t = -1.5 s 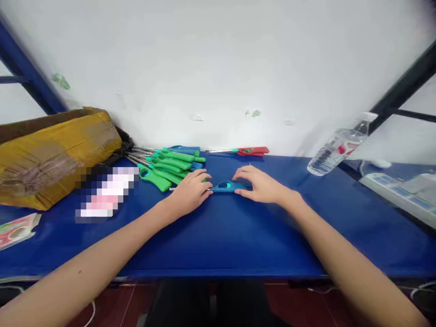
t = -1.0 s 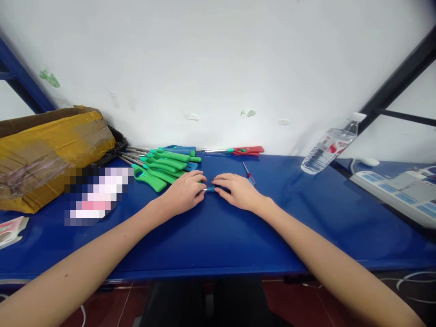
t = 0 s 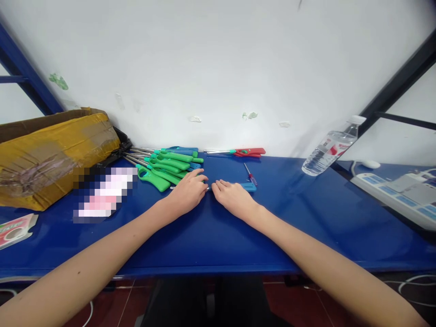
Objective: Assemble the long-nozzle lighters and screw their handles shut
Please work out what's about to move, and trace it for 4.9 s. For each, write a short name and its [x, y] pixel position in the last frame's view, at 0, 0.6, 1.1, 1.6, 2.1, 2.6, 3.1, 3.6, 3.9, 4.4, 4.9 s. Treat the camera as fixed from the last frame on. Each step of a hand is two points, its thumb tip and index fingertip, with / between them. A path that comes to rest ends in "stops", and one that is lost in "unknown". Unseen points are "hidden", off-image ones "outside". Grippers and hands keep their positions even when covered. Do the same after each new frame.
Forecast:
blue lighter handle half (cover shell): [247, 186] [247, 187] [246, 187] [245, 187] [223, 185] [218, 184] [217, 182] [225, 183] [223, 182] [222, 181] [227, 184]
blue lighter handle half (base shell): [248, 190] [249, 191] [248, 190] [248, 190] [222, 190] [217, 188] [218, 188] [224, 187] [223, 187] [223, 188] [227, 188]
right hand: [220, 191]/[216, 189] [221, 189]/[217, 191] [219, 191]/[216, 191] [219, 189]/[216, 191] [226, 188]/[225, 182] [231, 187]/[226, 183] [230, 185]/[224, 184] [231, 187]/[229, 179] [231, 184]/[228, 182] [232, 182]/[228, 182] [238, 190]/[231, 179]

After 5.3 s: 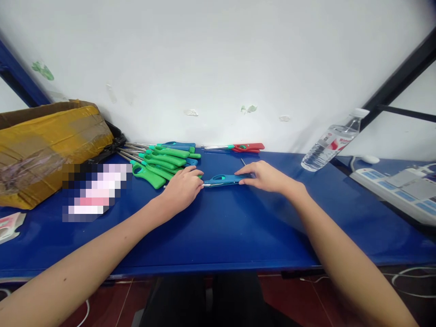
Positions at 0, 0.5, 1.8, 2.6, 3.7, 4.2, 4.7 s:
blue lighter handle half (cover shell): [225, 179] [222, 175] [225, 169] [224, 162] [220, 162] stops
left hand: [202, 185]/[202, 187] [202, 185]/[203, 188] [203, 187]/[202, 187] [208, 186]/[209, 178] [210, 187]/[212, 189] [208, 187]/[209, 188] [208, 187]/[209, 187]
right hand: [240, 182]/[234, 177] [241, 174]/[233, 173] [243, 169]/[237, 172] [237, 171]/[231, 166] [226, 174]/[224, 168] [228, 183]/[225, 181] [227, 179]/[224, 178]

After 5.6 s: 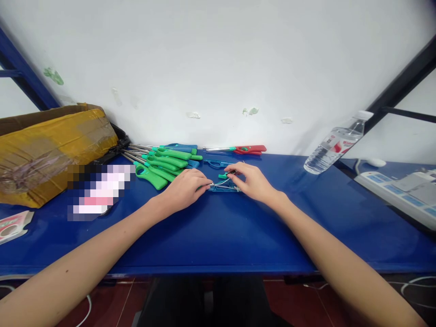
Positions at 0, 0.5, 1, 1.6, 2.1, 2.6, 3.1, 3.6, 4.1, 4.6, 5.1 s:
left hand: [209, 187]/[213, 186] [209, 182]/[213, 178] [215, 191]/[218, 187] [214, 193]/[219, 192] [209, 183]/[210, 180] [207, 183]/[208, 187] [207, 183]/[207, 187] [205, 182]/[206, 185] [206, 182]/[206, 184] [213, 185]/[213, 181] [216, 193]/[217, 187]
right hand: [230, 176]/[224, 173] [232, 175]/[224, 170] [238, 189]/[237, 189] [235, 180]/[231, 181] [234, 181]/[230, 180] [225, 173]/[221, 172] [223, 175]/[219, 171] [224, 179]/[221, 177] [228, 178]/[224, 177] [224, 179]/[218, 171] [224, 178]/[220, 164]

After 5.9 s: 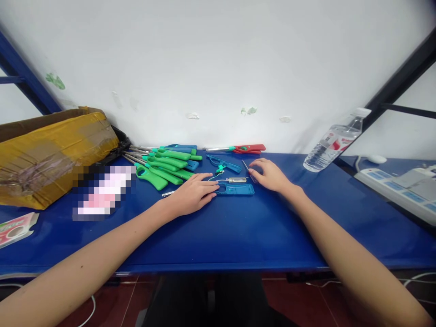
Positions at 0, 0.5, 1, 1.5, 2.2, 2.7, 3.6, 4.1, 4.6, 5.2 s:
left hand: [215, 194]/[222, 190] [216, 194]/[220, 189] [219, 200]/[227, 192] stops
right hand: [250, 170]/[249, 169] [249, 172]/[247, 171] [249, 170]/[245, 169] [237, 189]/[234, 178] [236, 187]/[230, 177] [238, 189]/[233, 176] [241, 180]/[235, 175] [240, 183]/[234, 176] stops

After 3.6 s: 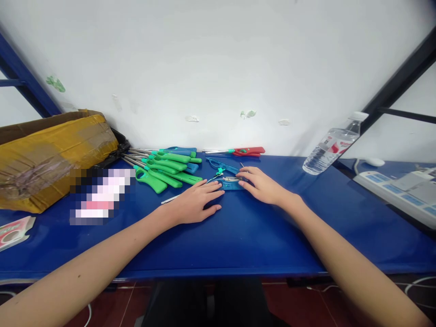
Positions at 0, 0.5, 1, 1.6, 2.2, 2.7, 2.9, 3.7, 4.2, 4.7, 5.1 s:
blue lighter handle half (base shell): [231, 185] [231, 185] [231, 185] [230, 185] [230, 185] [231, 185] [231, 186] [216, 162] [211, 160] [219, 164] [219, 164]
metal lighter nozzle with attached gas tank: [217, 180] [217, 180] [217, 180] [217, 180] [217, 180] [217, 180] [217, 180] [206, 185] [206, 184] [210, 184] [212, 183]
left hand: [220, 207]/[227, 194] [220, 208]/[226, 194] [220, 208]/[226, 195] [220, 205]/[226, 195] [217, 197]/[223, 189] [215, 199]/[219, 186] [215, 198]/[220, 183] [208, 183]/[207, 164] [209, 187]/[210, 172] [210, 189]/[210, 178] [215, 194]/[213, 179]
right hand: [241, 183]/[234, 178] [239, 186]/[234, 178] [239, 186]/[234, 178] [239, 188]/[235, 178] [238, 190]/[235, 177] [238, 193]/[234, 182] [239, 194]/[237, 186] [238, 173]/[235, 162] [228, 166]/[224, 158] [235, 173]/[240, 171] [235, 172]/[240, 173]

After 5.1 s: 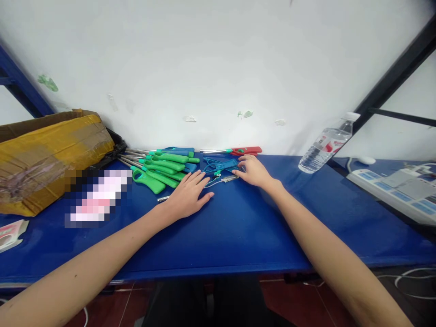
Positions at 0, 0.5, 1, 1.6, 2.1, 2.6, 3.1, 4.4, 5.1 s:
blue lighter handle half (cover shell): [222, 165] [221, 167] [227, 169] [227, 190] [225, 189] [222, 190] stops
left hand: [213, 194]/[211, 179] [212, 194]/[210, 181] [211, 193]/[207, 176] [215, 202]/[213, 181] [208, 196]/[212, 186] [211, 196]/[213, 181] [210, 195]/[208, 184] [208, 193]/[204, 191] [202, 193]/[200, 190]
right hand: [232, 171]/[237, 173] [240, 167]/[240, 165] [244, 165]/[247, 165] [245, 184]/[243, 183] [233, 188]/[233, 183] [236, 177]/[231, 173] [232, 181]/[226, 180] [229, 186]/[222, 187] [229, 186]/[222, 186]

